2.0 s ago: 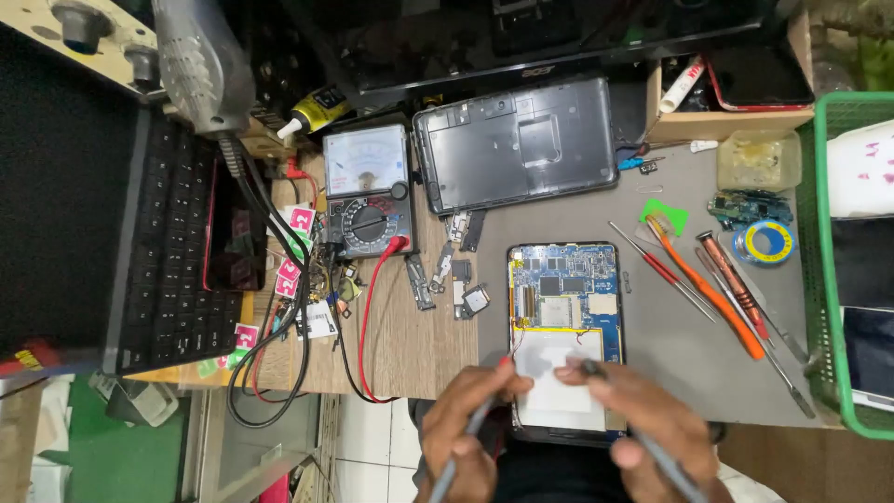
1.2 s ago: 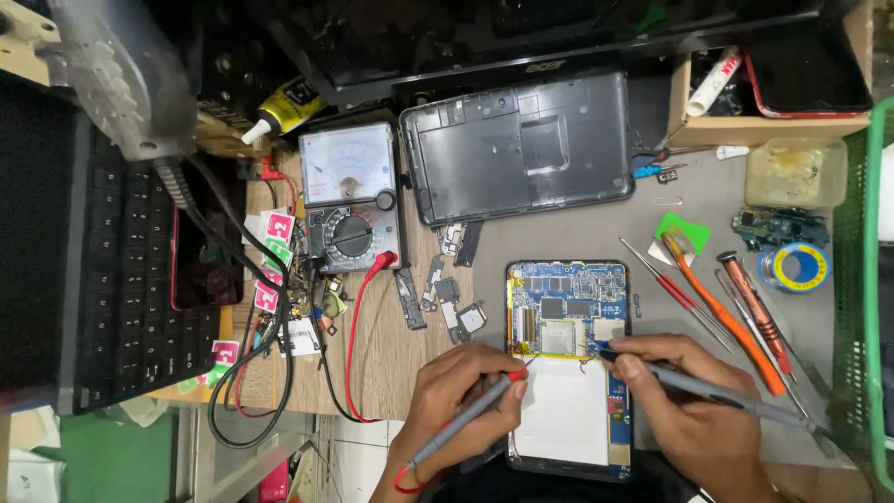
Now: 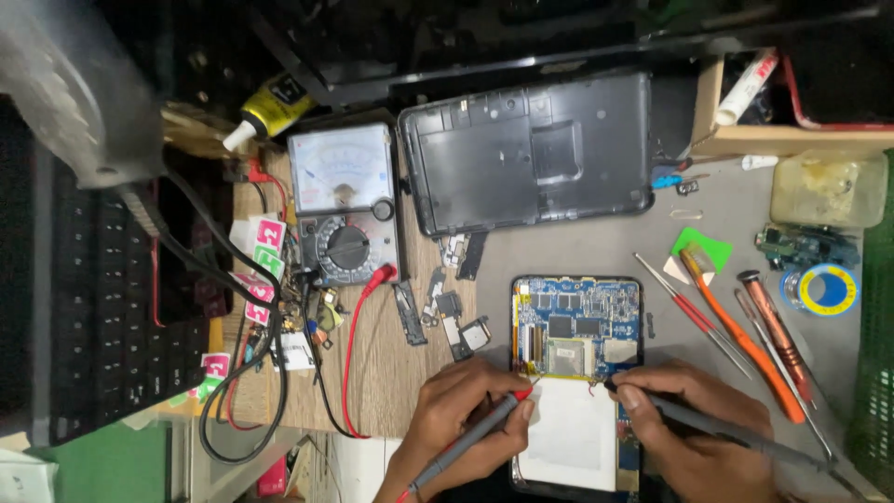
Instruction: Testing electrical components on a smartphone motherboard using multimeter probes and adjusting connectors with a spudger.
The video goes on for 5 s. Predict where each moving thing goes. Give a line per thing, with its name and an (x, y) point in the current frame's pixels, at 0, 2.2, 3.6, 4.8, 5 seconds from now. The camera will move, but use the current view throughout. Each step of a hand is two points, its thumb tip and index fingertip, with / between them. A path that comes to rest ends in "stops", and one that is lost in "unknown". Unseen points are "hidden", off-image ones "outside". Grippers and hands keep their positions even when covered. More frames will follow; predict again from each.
grey multimeter probe with black tip: (710, 423) (670, 412) (709, 421) stops
left hand: (529, 403)/(524, 391) (534, 401)/(513, 410) (528, 411)/(526, 398) stops

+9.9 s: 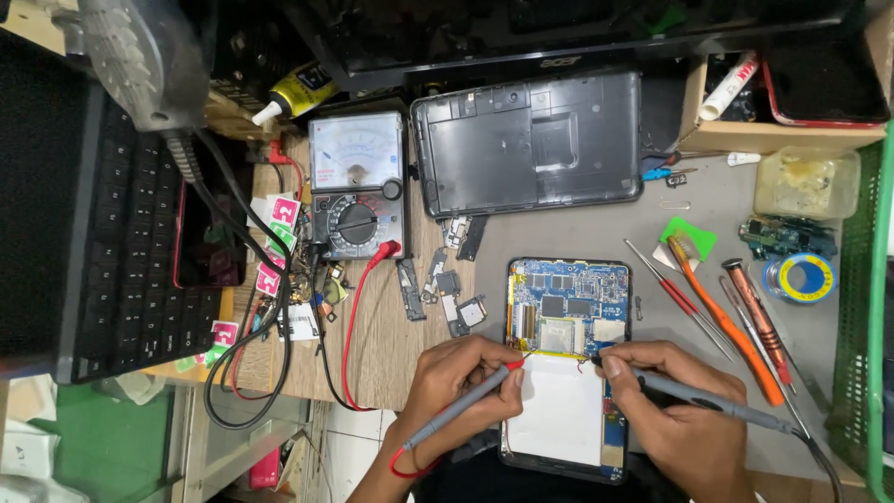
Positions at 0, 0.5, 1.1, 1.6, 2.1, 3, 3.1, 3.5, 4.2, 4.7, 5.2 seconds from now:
grey multimeter probe with red tip: (465, 401) (465, 402) (466, 402) (465, 400) (464, 400) (464, 400) (464, 399) (466, 400) (433, 451) (449, 438) (448, 426)
grey multimeter probe with black tip: (693, 394) (693, 395) (693, 394) (693, 394) (692, 395) (694, 395) (694, 395) (695, 392) (700, 415) (728, 375) (765, 475)
left hand: (518, 372)/(516, 361) (518, 372)/(516, 362) (519, 372)/(515, 361) (517, 370)/(516, 360) (519, 372)/(515, 362) (520, 372)/(516, 362) (521, 370)/(517, 361) (524, 370)/(520, 361) (469, 409)/(480, 391) (501, 406)/(478, 377) (471, 380)/(475, 350)
right hand: (613, 364)/(612, 353) (612, 363)/(611, 352) (612, 363)/(613, 350) (613, 361)/(613, 351) (612, 362)/(613, 350) (614, 363)/(613, 353) (614, 362)/(613, 352) (615, 360)/(616, 349) (642, 366)/(642, 332) (686, 315)/(669, 290) (728, 396)/(699, 362)

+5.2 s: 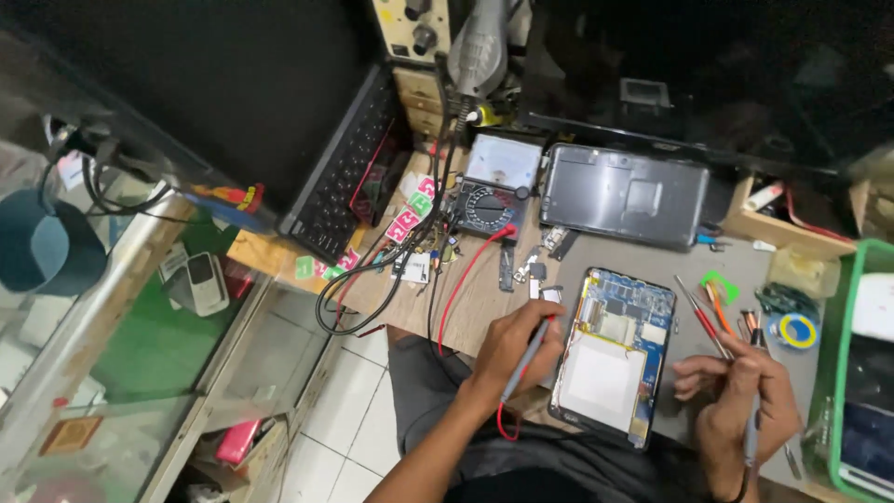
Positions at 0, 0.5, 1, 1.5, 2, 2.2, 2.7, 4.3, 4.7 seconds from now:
grey multimeter probe with red tip: (525, 361) (516, 365) (495, 367) (500, 361) (511, 364) (517, 367) (505, 362) (461, 346) (484, 382)
grey multimeter probe with black tip: (753, 419) (754, 502) outside outside outside outside outside hidden hidden
left hand: (554, 330)/(561, 311) (544, 325)/(553, 321) (516, 322)/(524, 311) (530, 316)/(536, 312) (539, 321)/(545, 316) (548, 323)/(555, 319) (550, 328)/(549, 320) (498, 317)/(491, 312) (531, 343)/(521, 336)
right hand: (738, 359)/(718, 347) outside/(645, 492) outside/(759, 483) (767, 487)/outside (808, 488)/(831, 495) (805, 485)/(836, 497) outside unknown

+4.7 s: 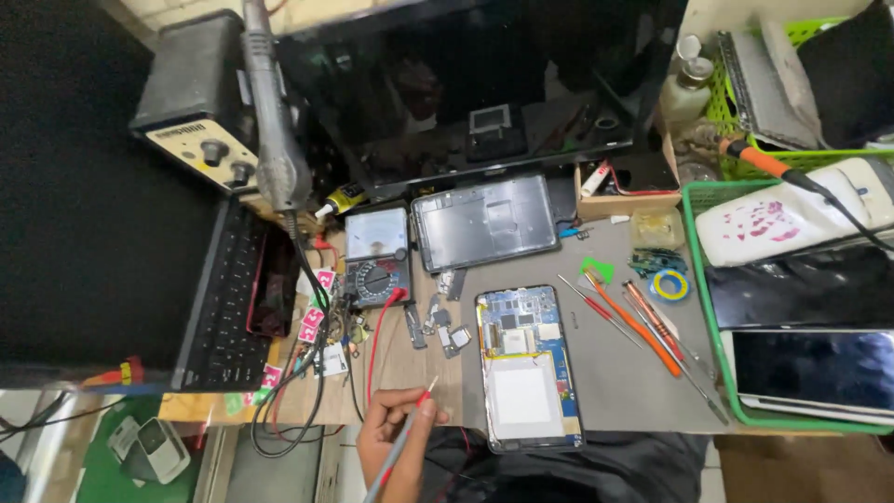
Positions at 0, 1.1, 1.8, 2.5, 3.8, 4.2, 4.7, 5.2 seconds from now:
grey multimeter probe with red tip: (395, 450) (410, 443) (489, 375) (528, 334) (510, 376) stops
grey multimeter probe with black tip: hidden (601, 349) (617, 357) (614, 351) (650, 360) (625, 352) (621, 352) (624, 360)
left hand: (428, 395)/(422, 390) (440, 399)/(438, 379) (512, 324)/(512, 309) (537, 288)/(529, 290) (516, 318)/(512, 308) stops

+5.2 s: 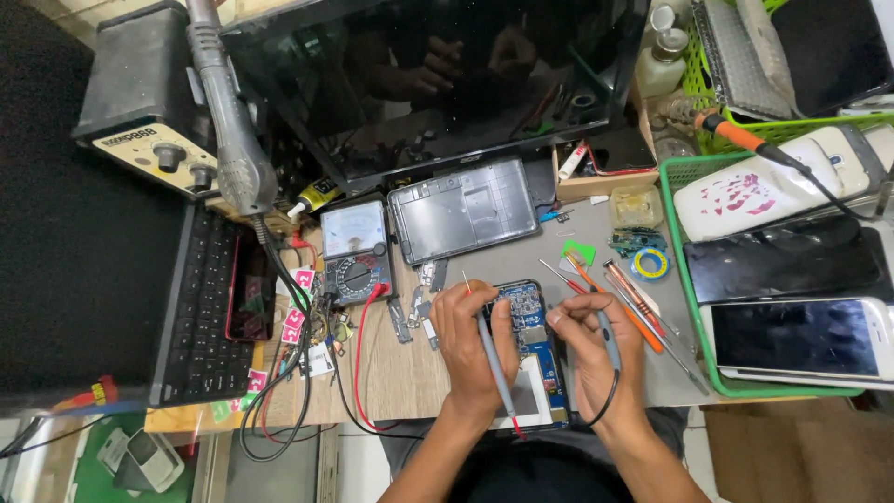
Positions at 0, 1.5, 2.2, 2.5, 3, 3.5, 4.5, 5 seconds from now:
grey multimeter probe with black tip: (606, 333) (614, 335) (620, 308) (613, 293) (611, 276) (587, 277) (603, 322) (621, 318)
left hand: (499, 303)/(492, 296) (497, 303)/(493, 298) (501, 300)/(500, 294) (519, 299)/(505, 293) stops
right hand: (552, 313)/(569, 308) (550, 323)/(571, 304) (560, 308)/(566, 287) (558, 310)/(565, 286) (567, 305)/(572, 274) (544, 312)/(568, 278) (552, 325)/(582, 312) (563, 310)/(589, 308)

